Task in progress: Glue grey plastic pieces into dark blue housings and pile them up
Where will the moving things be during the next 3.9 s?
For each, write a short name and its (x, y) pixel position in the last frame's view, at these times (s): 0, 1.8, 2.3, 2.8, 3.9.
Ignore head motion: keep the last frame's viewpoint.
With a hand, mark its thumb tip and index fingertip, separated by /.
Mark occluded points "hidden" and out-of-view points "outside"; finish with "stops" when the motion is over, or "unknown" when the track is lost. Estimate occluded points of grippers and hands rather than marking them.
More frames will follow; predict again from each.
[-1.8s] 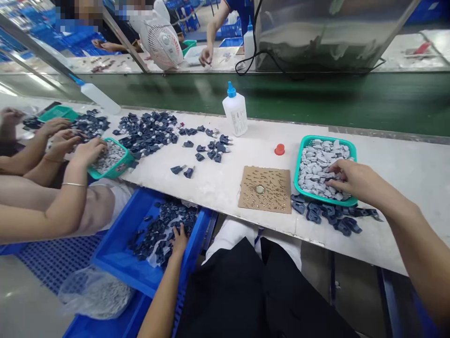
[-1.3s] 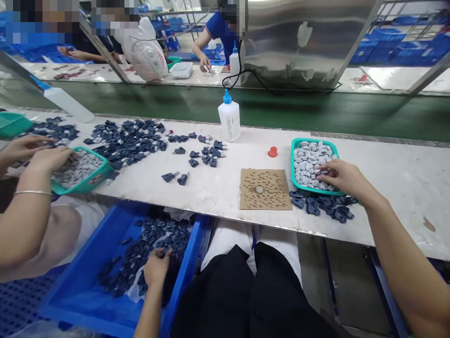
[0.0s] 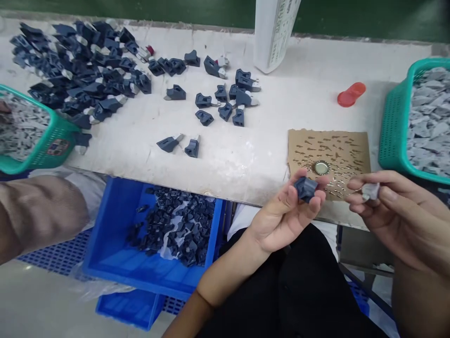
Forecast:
dark blue housing: (305, 189) (294, 195) (296, 195) (289, 192) (179, 136)
grey plastic piece: (371, 192) (312, 165) (308, 177) (304, 189) (190, 124)
left hand: (302, 183)/(306, 174) (305, 205)/(297, 191) (309, 197)/(299, 193) (296, 194)/(296, 188) (199, 213)/(191, 208)
right hand: (376, 191)/(363, 179) (337, 176)/(335, 173) unknown

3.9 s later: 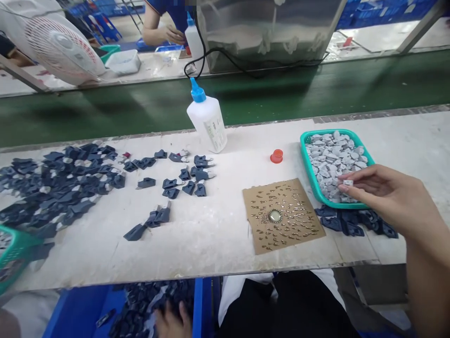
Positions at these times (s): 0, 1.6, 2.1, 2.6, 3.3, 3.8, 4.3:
dark blue housing: hidden (245, 247) (251, 250) (256, 256) (163, 213) stops
grey plastic piece: (347, 184) (284, 218) (278, 232) (269, 250) hidden hidden hidden
left hand: (183, 300)/(173, 296) (258, 264)/(253, 246) (265, 252)/(260, 248) (258, 260)/(262, 252) (177, 220)/(157, 217) (184, 325)/(180, 318) (174, 309)/(170, 311)
right hand: (339, 187)/(347, 182) (289, 219)/(279, 218) unknown

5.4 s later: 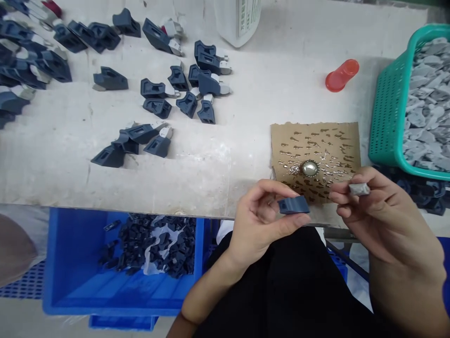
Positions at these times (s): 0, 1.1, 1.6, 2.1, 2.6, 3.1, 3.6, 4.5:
dark blue housing: (293, 205) (300, 205) (302, 206) (301, 214) (286, 217) (217, 199) (130, 175) (130, 175)
grey plastic piece: (359, 189) (330, 171) (327, 186) (324, 205) (303, 211) (233, 191) (150, 168) (150, 168)
grey plastic piece: hidden hidden hidden hidden hidden hidden (445, 136) outside
left hand: (317, 235)/(293, 204) (305, 224)/(290, 199) (309, 217)/(294, 200) (300, 211)/(299, 206) (298, 214)/(300, 209) unknown
right hand: (360, 192)/(351, 185) (321, 176)/(324, 170) unknown

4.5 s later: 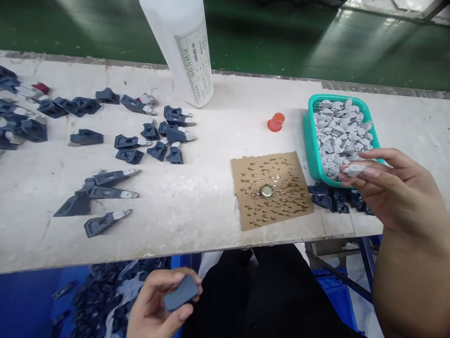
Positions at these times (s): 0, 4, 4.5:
grey plastic piece: (354, 170) (157, 191) (157, 191)
right hand: (357, 169)/(358, 160) (340, 158)/(334, 154) (358, 159)/(354, 154)

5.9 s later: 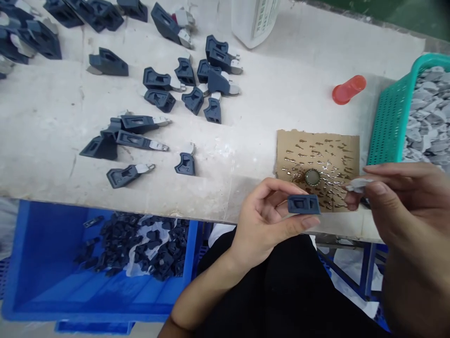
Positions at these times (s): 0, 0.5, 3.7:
dark blue housing: (303, 204) (296, 203) (165, 156)
grey plastic piece: (359, 184) (375, 181) (176, 144)
left hand: (322, 232)/(298, 201) (303, 213)/(290, 191) (159, 239)/(145, 226)
right hand: (358, 187)/(364, 176) (370, 186)/(359, 180) (444, 188)/(427, 172)

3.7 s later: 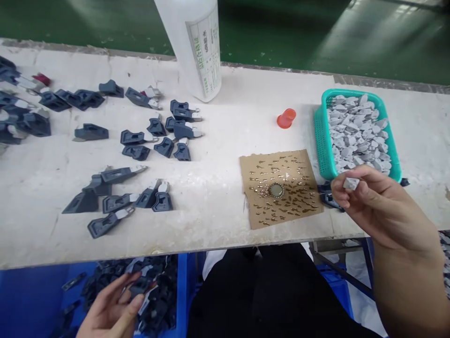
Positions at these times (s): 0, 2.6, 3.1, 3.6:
dark blue housing: (141, 286) (114, 194) stops
grey plastic piece: (351, 184) (125, 182) stops
grey plastic piece: hidden hidden (363, 154) (346, 182)
right hand: (350, 187)/(342, 176) (351, 156)/(352, 146) (361, 156)/(363, 148) (347, 181)/(335, 175)

